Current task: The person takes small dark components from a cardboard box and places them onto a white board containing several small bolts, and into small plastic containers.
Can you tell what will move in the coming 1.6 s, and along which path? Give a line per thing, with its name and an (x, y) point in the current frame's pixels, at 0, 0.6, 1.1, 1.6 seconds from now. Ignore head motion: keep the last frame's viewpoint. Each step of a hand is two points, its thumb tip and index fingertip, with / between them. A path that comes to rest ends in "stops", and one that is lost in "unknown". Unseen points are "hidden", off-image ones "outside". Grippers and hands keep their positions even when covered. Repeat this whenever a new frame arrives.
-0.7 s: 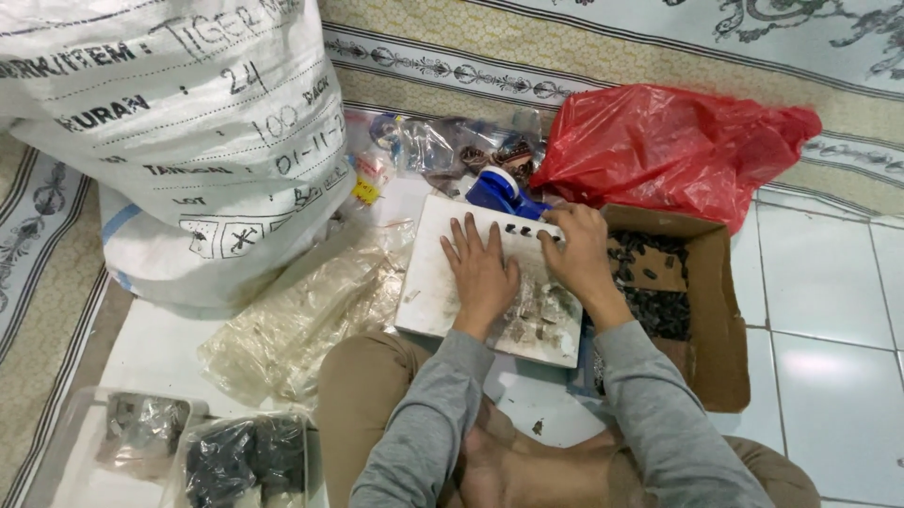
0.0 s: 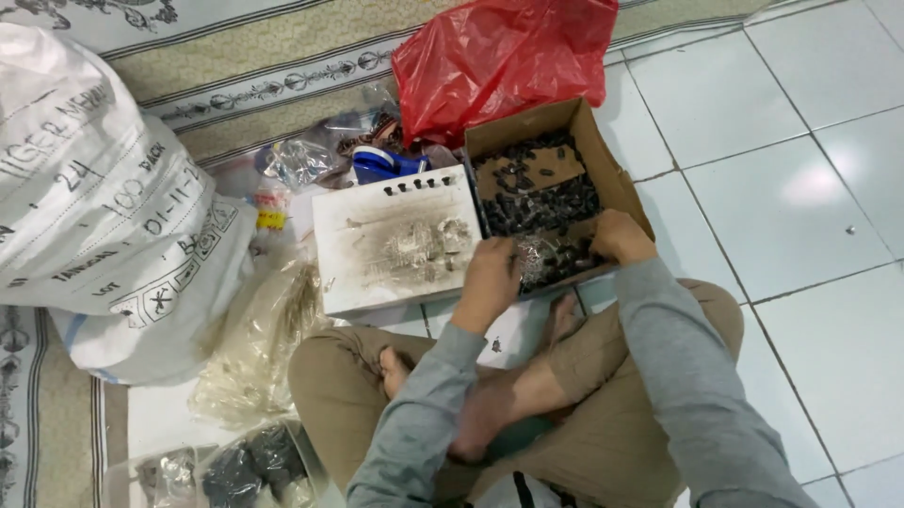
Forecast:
clear plastic bag of small dark components: (555, 260) (567, 237) stops
left hand: (517, 262)/(520, 257) (550, 257)/(548, 260) (561, 252)/(558, 249) (550, 253)/(552, 251)
right hand: (596, 248)/(599, 243) (577, 238)/(573, 250) (570, 246)/(564, 250) (575, 231)/(566, 225)

